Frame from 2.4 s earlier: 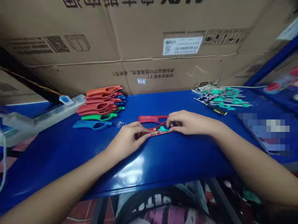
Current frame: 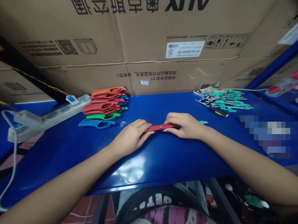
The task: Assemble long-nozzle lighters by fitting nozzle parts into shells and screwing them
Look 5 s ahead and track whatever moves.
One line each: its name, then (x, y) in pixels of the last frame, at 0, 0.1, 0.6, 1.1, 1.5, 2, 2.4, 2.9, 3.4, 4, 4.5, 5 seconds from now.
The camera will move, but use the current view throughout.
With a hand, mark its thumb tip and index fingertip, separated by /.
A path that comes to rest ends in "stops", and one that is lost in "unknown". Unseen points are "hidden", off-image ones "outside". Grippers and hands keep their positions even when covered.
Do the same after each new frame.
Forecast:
red long-nozzle lighter body: (160, 129) (160, 129) (158, 121) (159, 119) (159, 120) (157, 129) (158, 128) (153, 122) (155, 127) (155, 133) (160, 131) (161, 132)
red shell cover: (158, 127) (158, 127) (156, 118) (157, 117) (157, 118) (155, 129) (157, 128) (152, 122) (153, 126) (154, 132) (159, 130) (158, 132)
left hand: (153, 133)/(153, 130) (153, 133)/(154, 130) (147, 123)/(148, 117) (145, 119)/(147, 115) (148, 126)/(151, 113) (151, 136)/(149, 130) (153, 135)/(153, 128) (148, 129)/(149, 125) (149, 132)/(151, 127) (150, 138)/(151, 134) (153, 137)/(161, 126) (149, 138)/(154, 124)
right hand: (165, 130)/(164, 128) (164, 130)/(167, 129) (171, 120)/(170, 118) (169, 122)/(171, 120) (168, 124)/(169, 122) (166, 131)/(161, 127) (165, 129)/(164, 128) (177, 118)/(175, 109) (168, 125)/(167, 123) (165, 133)/(166, 131) (172, 130)/(175, 126) unknown

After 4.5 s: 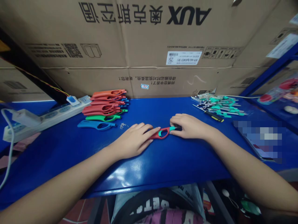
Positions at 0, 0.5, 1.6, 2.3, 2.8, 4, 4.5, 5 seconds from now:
red long-nozzle lighter body: (159, 134) (160, 135) (164, 137) (168, 139) (170, 138) (172, 138) (172, 138) (169, 139)
red shell cover: (158, 133) (158, 135) (163, 137) (166, 139) (169, 138) (170, 137) (170, 137) (168, 139)
black and yellow screwdriver: (213, 116) hidden (146, 117) (150, 116) (168, 115) (170, 116) (166, 121) (165, 123)
left hand: (152, 140)/(160, 129) (148, 141)/(153, 126) (154, 143)/(160, 135) (159, 148)/(164, 137) (159, 146)/(159, 134) (157, 142)/(159, 141) (158, 145)/(159, 147) (158, 149)/(160, 150)

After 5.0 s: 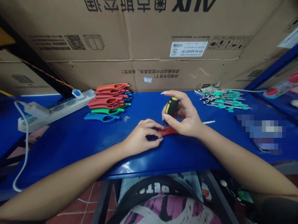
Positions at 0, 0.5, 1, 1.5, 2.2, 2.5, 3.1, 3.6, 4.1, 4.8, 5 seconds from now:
black and yellow screwdriver: (170, 111) (176, 108) (174, 111) (169, 108) (174, 113) (175, 113) (174, 113) (173, 112) (168, 112) (172, 113) (170, 114)
left hand: (161, 140)/(162, 140) (162, 139)/(164, 125) (162, 138)/(164, 129) (162, 138)/(163, 131) (162, 138)/(164, 131) (162, 137)/(165, 131) (162, 137)/(164, 132) (162, 138)/(168, 130) stops
right hand: (164, 117)/(162, 95) (171, 111)/(174, 91) (168, 115)/(170, 97) (164, 121)/(163, 96) (169, 116)/(163, 100) (170, 114)/(164, 99) (171, 114)/(163, 100) (170, 115)/(162, 102) (172, 113)/(159, 101) (168, 117)/(161, 104) (173, 113)/(163, 104)

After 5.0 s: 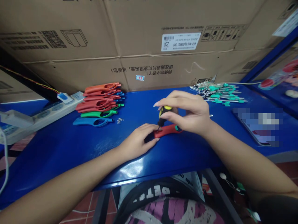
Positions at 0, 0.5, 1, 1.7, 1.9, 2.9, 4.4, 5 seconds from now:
red long-nozzle lighter body: (169, 130) (167, 132) (168, 131) (167, 131) (167, 131) (163, 132) (156, 94) (155, 94)
red shell cover: (167, 129) (166, 131) (167, 130) (166, 131) (166, 130) (162, 132) (153, 94) (153, 93)
black and yellow screwdriver: (163, 116) (159, 115) (161, 115) (160, 114) (159, 114) (159, 119) (257, 97) (249, 96)
left hand: (158, 139)/(163, 131) (159, 139)/(162, 132) (159, 139)/(163, 130) (158, 139)/(162, 130) (158, 139)/(161, 131) (158, 139)/(161, 133) (147, 93)/(146, 88) unknown
right hand: (165, 114)/(154, 105) (162, 116)/(149, 103) (163, 116)/(151, 103) (166, 110)/(150, 100) (163, 115)/(149, 104) (159, 123)/(148, 110) (259, 83)/(258, 86) (250, 90)/(241, 91)

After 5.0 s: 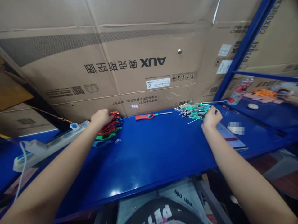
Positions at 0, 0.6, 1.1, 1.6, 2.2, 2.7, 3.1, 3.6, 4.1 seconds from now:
black and yellow screwdriver: (216, 112) (188, 117) (191, 118) stops
orange shell half: hidden (112, 110) (161, 136) (153, 140) (149, 139) (151, 137) (151, 149) (154, 147) (149, 144)
orange shell half: hidden (112, 111) (161, 137) (154, 142) (149, 141) (150, 132) (147, 137) (143, 136) (143, 136)
right hand: (213, 107)/(207, 109) (188, 113)/(189, 114) (173, 121)/(171, 118) (159, 113)/(157, 115) (155, 145)/(154, 136) (153, 127)/(156, 131) (155, 140)/(160, 138) (198, 111)/(197, 109) (192, 103)/(190, 102)

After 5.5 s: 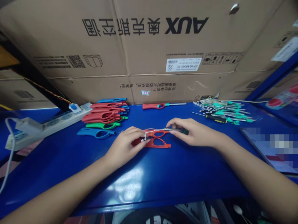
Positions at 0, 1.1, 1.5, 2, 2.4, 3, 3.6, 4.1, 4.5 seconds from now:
metal nozzle assembly with wires: (165, 130) (169, 144) (169, 144) (169, 144) (169, 145) (169, 145) (169, 144) (161, 145) (162, 146)
left hand: (149, 142)/(150, 137) (148, 142)/(149, 141) (148, 143)/(151, 143) (149, 144)/(151, 143) (149, 143)/(151, 143) (151, 145)/(152, 143) (147, 151)/(152, 141) (153, 152)/(156, 141) (153, 153)/(156, 142)
right hand: (171, 133)/(168, 131) (175, 144)/(172, 145) (176, 143)/(174, 148) (179, 144)/(179, 149) (180, 146)/(178, 150) (181, 144)/(179, 150) (178, 143)/(176, 148) (163, 147)/(162, 145) (163, 142)/(163, 144)

